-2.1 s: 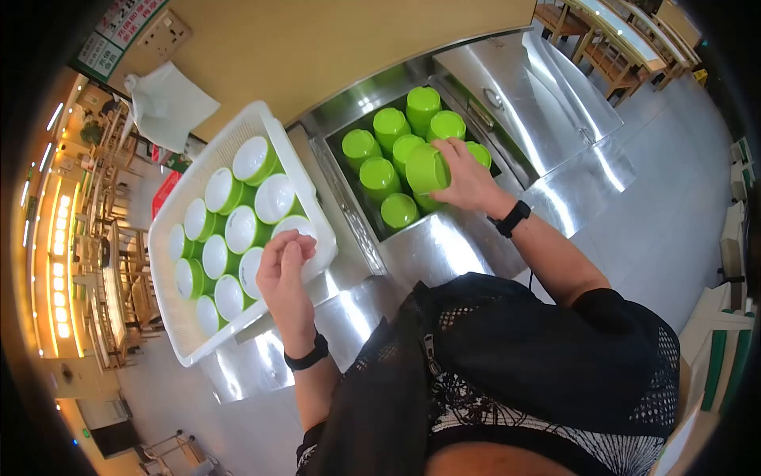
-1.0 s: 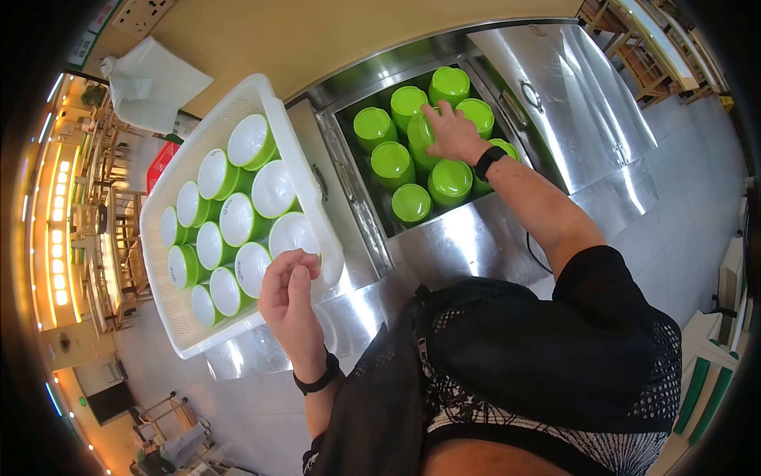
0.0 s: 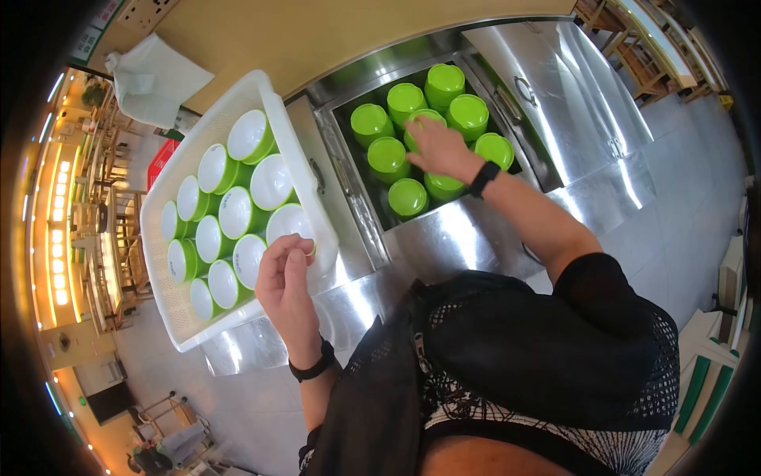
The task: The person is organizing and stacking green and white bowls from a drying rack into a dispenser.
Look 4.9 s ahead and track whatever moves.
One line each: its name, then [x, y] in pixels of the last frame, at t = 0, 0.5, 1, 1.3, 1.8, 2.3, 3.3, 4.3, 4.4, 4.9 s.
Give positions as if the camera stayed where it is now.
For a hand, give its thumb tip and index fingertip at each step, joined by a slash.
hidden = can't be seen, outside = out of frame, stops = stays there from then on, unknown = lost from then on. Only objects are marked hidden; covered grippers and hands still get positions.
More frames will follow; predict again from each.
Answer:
green and white bowl: [182, 259] [182, 259] [182, 259] [182, 259] [182, 259] [182, 259] [180, 257] [179, 280] [212, 307] [251, 273]
left hand: [294, 247]/[299, 234] [295, 242]/[295, 231] [300, 261]/[299, 248] [225, 299]/[225, 293] [216, 308]/[222, 314] [219, 307]/[222, 308] [193, 253]/[168, 250] [162, 292]/[154, 249] [187, 326]/[181, 260] [211, 324]/[216, 255]
right hand: [414, 152]/[411, 115] [462, 236]/[458, 223] [462, 236]/[460, 225] [455, 215]/[453, 209] [267, 233]/[257, 225] [272, 222]/[263, 215] [270, 236]/[262, 230] [263, 277]/[223, 227] [267, 324]/[203, 268] [288, 314]/[220, 247]

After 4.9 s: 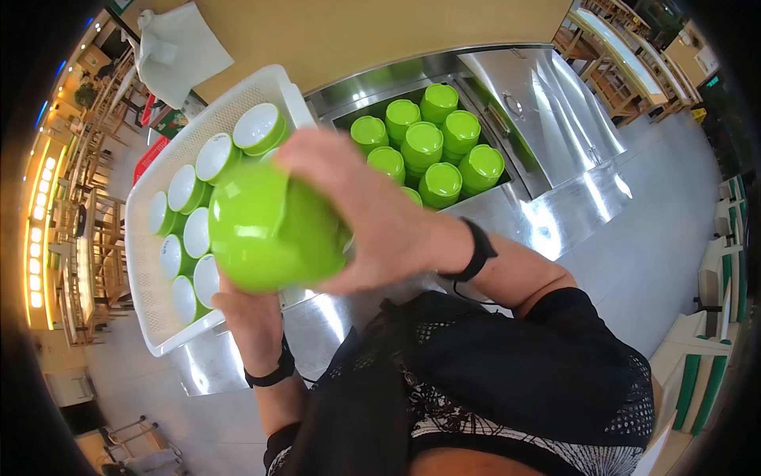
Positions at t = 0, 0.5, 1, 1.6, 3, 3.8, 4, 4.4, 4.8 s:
green and white bowl: [274, 226] [395, 99] [397, 113] stops
left hand: [215, 284]/[226, 217] [243, 239]/[254, 219] [230, 239]/[250, 224] [232, 244]/[239, 232] [273, 306]/[260, 284] [310, 260]/[312, 211] [312, 261]/[315, 211] [310, 249]/[312, 206] [328, 258]/[316, 209]
right hand: [314, 272]/[274, 155] [394, 110]/[399, 67] [395, 124]/[393, 90] [303, 100]/[302, 82] [276, 205]/[267, 197] stops

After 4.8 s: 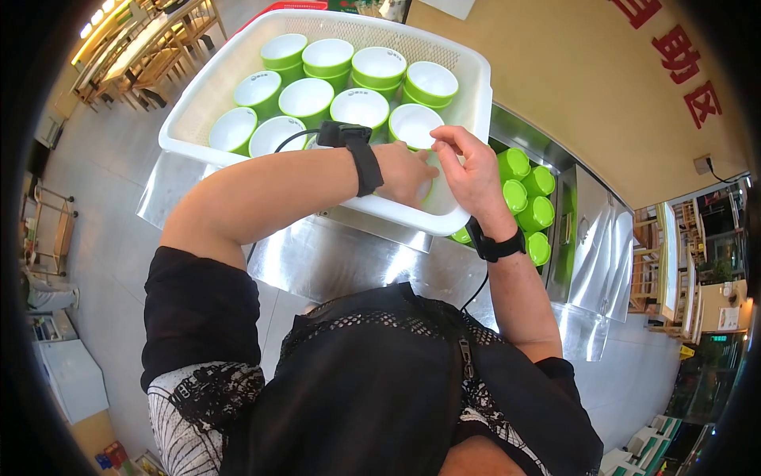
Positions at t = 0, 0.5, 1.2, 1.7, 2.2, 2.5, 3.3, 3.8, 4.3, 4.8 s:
green and white bowl: [415, 184] [423, 134] [476, 118] [517, 138] [482, 148] [478, 147] [488, 152] stops
green and white bowl: [416, 125] [416, 125] [416, 125] [416, 125] [416, 125] [416, 125] [413, 131] [425, 105] [438, 95] [470, 94]
left hand: [417, 213]/[432, 172] [429, 147]/[445, 109] [444, 68]/[451, 79] [425, 145]/[430, 120] [414, 134]/[412, 109] [411, 129]/[409, 108] [402, 153]/[406, 145] [413, 85]/[402, 95] [415, 65]/[418, 79] [421, 52]/[430, 70]
right hand: [441, 143]/[435, 133] [447, 138]/[467, 103] [456, 154]/[521, 106] [506, 146]/[539, 130] [475, 158]/[489, 130] [472, 157]/[487, 130] [454, 114]/[456, 95] [434, 123]/[461, 83] [421, 142]/[459, 78] [451, 126]/[512, 83]

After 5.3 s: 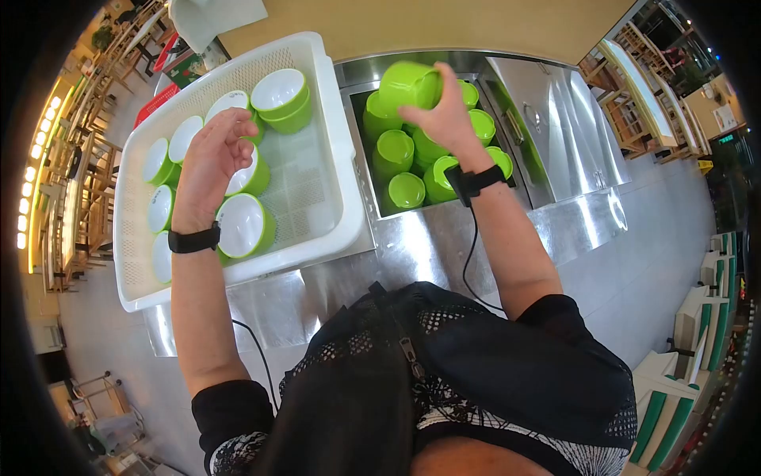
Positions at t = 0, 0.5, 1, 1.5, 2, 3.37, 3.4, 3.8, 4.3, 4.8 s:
green and white bowl: [410, 90] [389, 143] [388, 142] [388, 147] [395, 145] stops
green and white bowl: [245, 226] [245, 226] [245, 226] [245, 226] [246, 232] [253, 153] [255, 152] [258, 155] [425, 55] [459, 116]
left hand: [232, 110]/[250, 114] [263, 152]/[253, 153] [262, 168]/[255, 164] [257, 197]/[262, 194] [253, 201]/[257, 202] [248, 137]/[253, 146] [250, 138]/[256, 145] [261, 139]/[275, 120] [273, 143]/[276, 140] [283, 170]/[281, 157]
right hand: [402, 107]/[439, 63] [390, 161]/[396, 117] [384, 162]/[388, 117] [386, 158]/[392, 128] [376, 84]/[375, 64] [280, 193]/[265, 118] [280, 195]/[265, 117] [282, 203]/[281, 98] [411, 89]/[465, 33] [455, 128]/[486, 94]

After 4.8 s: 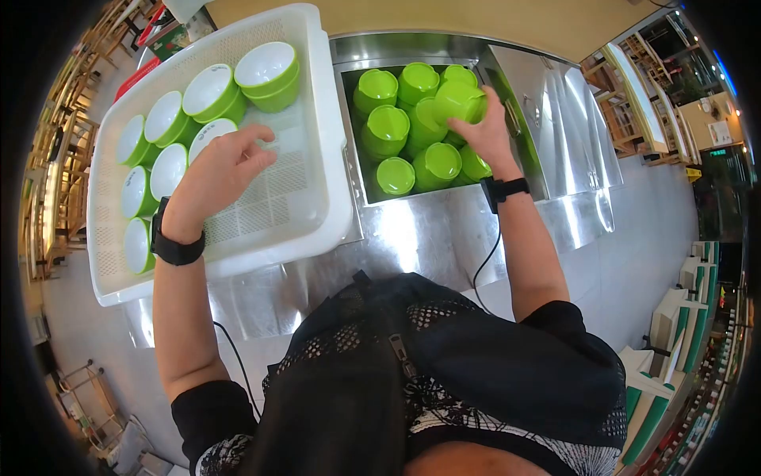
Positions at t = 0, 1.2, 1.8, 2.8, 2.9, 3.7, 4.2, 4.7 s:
green and white bowl: [459, 104] [475, 118] [475, 118] [475, 118] [475, 118] [475, 118] hidden hidden
green and white bowl: [214, 139] [206, 151] [244, 140] [248, 113] [269, 98] [505, 111] [474, 112] [474, 113]
left hand: [266, 154]/[265, 138] [240, 159]/[238, 136] [240, 135]/[233, 138] [202, 94]/[233, 92] [195, 89]/[233, 85] [247, 107]/[260, 108] [259, 123]/[261, 126] [247, 132]/[239, 130]
right hand: [454, 115]/[490, 83] [376, 125]/[375, 93] [374, 156]/[367, 129] [271, 163]/[253, 74] [289, 150]/[292, 50] [505, 114]/[533, 90] [468, 115]/[484, 86] [474, 107]/[485, 84]

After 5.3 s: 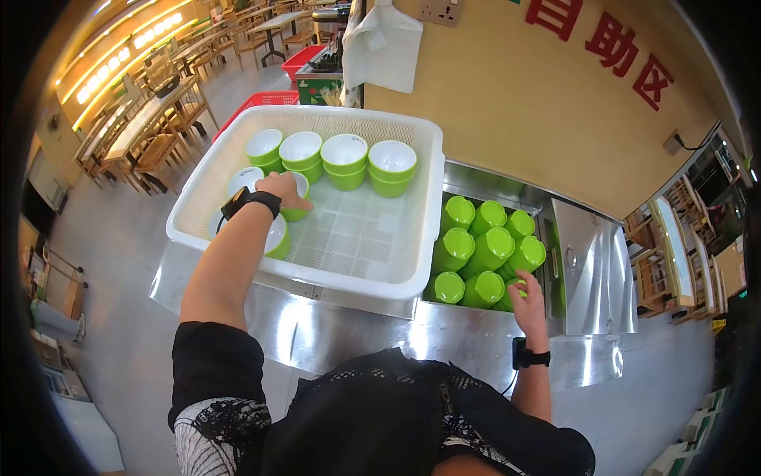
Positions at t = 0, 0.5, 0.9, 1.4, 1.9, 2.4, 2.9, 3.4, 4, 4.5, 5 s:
green and white bowl: [294, 196] [313, 191] [410, 193] [483, 241] [550, 250] [536, 287] [521, 286] [522, 287] [521, 287] [529, 283] [529, 283]
green and white bowl: [275, 237] [275, 237] [275, 237] [275, 237] [275, 237] [275, 237] [275, 237] [275, 237] [272, 236] [289, 206] [432, 242]
left hand: [309, 208]/[287, 183] [320, 205]/[316, 180] [404, 182]/[419, 172] [448, 223]/[459, 218] [457, 230]/[456, 227] [452, 235]/[454, 234] [446, 238]/[450, 236] [304, 202]/[302, 180] [278, 253]/[287, 208] [292, 211]/[293, 168] [411, 241]/[438, 186]
right hand: [511, 286]/[518, 269] [505, 280]/[510, 264] [479, 266]/[500, 224] [444, 284]/[486, 222] [523, 274]/[563, 243] [526, 299]/[550, 275] [520, 295]/[538, 267] [527, 295]/[541, 280] [524, 294]/[534, 277] [522, 278]/[532, 259] [457, 294]/[481, 233]

